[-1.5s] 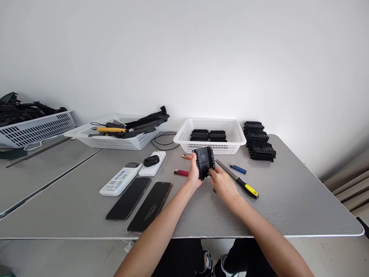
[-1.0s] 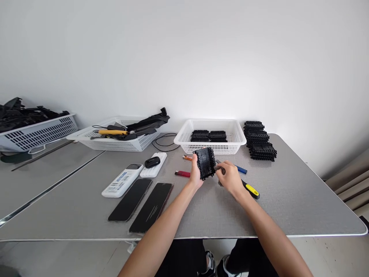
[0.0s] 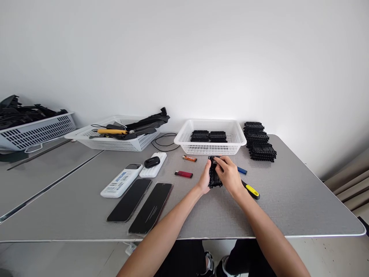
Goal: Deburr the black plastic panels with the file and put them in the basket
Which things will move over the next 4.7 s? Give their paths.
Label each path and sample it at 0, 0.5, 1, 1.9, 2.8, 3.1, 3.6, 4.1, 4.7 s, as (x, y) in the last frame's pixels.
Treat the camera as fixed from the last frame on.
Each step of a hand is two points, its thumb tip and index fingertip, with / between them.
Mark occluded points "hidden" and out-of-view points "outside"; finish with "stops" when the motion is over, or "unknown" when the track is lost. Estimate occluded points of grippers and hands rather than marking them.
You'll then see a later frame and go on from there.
black plastic panel: (214, 172) (214, 170) (213, 169) (210, 166) (206, 163) (210, 164) (209, 165) (212, 171) (207, 162)
left hand: (209, 160)/(219, 157) (207, 158)/(218, 155) (207, 158)/(217, 155) (201, 155)/(215, 155) (195, 153)/(207, 151) (200, 156)/(209, 153) (199, 154)/(213, 154) (208, 159)/(220, 157) (195, 154)/(210, 152)
right hand: (219, 164)/(212, 158) (222, 163)/(216, 156) (218, 166)/(212, 157) (219, 169)/(213, 165) (212, 179)/(207, 181) (211, 182)/(204, 183) (219, 175)/(216, 178) (217, 165)/(212, 157) (209, 179)/(202, 180)

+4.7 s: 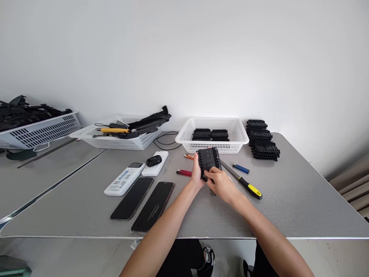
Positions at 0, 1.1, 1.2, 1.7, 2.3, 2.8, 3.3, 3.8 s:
black plastic panel: (209, 161) (212, 169) (213, 170) (210, 165) (207, 162) (211, 165) (212, 167) (212, 168)
left hand: (197, 153)/(211, 151) (211, 157)/(219, 155) (211, 157)/(219, 155) (206, 152)/(213, 150) (199, 149)/(211, 153) (213, 158)/(210, 155) stops
right hand: (210, 178)/(203, 179) (215, 171)/(206, 161) (215, 172)/(206, 162) (217, 171)/(207, 164) (209, 182)/(201, 184) (224, 165)/(216, 156) (225, 162)/(220, 155) (226, 164)/(219, 158)

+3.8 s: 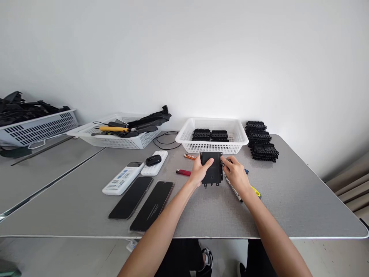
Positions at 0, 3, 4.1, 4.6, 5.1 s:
black plastic panel: (212, 168) (214, 170) (216, 171) (216, 174) (204, 157)
left hand: (214, 158)/(211, 155) (200, 155)/(204, 152) (202, 156)/(209, 153) (205, 157)/(215, 156) (196, 152)/(196, 151)
right hand: (226, 165)/(219, 158) (224, 162)/(221, 156) (226, 161)/(221, 155) (218, 170)/(207, 168) (218, 171)/(211, 166)

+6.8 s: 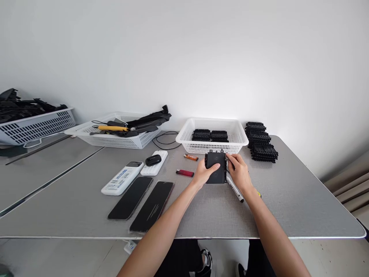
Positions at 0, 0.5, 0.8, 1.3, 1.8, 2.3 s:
black plastic panel: (216, 167) (210, 163) (205, 161) (204, 156) (208, 161) (208, 157)
left hand: (220, 164)/(217, 158) (213, 159)/(209, 155) (209, 156)/(204, 153) (210, 157)/(203, 152) (202, 165)/(205, 170) (192, 152)/(214, 152)
right hand: (230, 162)/(224, 154) (223, 167)/(215, 160) (222, 172)/(213, 169) (225, 171)/(220, 175) (221, 162)/(218, 166) (219, 165)/(217, 164)

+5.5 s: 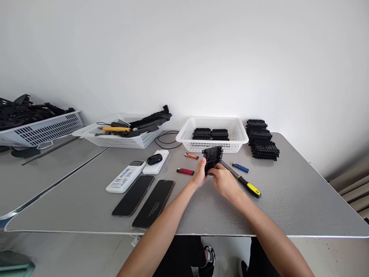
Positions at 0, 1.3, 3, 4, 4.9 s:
black plastic panel: (212, 158) (209, 157) (211, 159) (218, 154) (222, 156)
white marker pen: hidden hidden (229, 170) (241, 157) (232, 161)
left hand: (203, 156)/(212, 156) (197, 153)/(210, 153) (200, 152)/(205, 151) (213, 159)/(213, 154) (217, 161)/(217, 155)
right hand: (216, 175)/(206, 174) (217, 175)/(209, 174) (231, 160)/(226, 158) (240, 155)/(239, 152) (225, 164)/(225, 167)

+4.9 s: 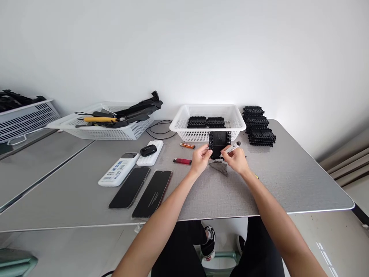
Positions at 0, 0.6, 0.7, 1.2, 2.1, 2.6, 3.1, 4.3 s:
black plastic panel: (219, 145) (219, 145) (219, 145) (218, 144) (218, 145) (223, 149) (224, 151) (206, 140)
white marker pen: (231, 149) (232, 148) (232, 148) (234, 156) (234, 155) (236, 150) (235, 150) (220, 160)
left hand: (214, 150)/(214, 144) (214, 150)/(214, 145) (214, 150)/(214, 145) (213, 149)/(213, 144) (214, 149)/(213, 146) (219, 153)/(217, 148) (219, 154)/(219, 148) (198, 141)/(198, 139)
right hand: (222, 152)/(223, 156) (224, 153)/(223, 155) (224, 153)/(223, 155) (224, 153)/(226, 153) (225, 151)/(226, 152) (229, 147)/(228, 142) (229, 147)/(227, 142) (228, 147)/(223, 141)

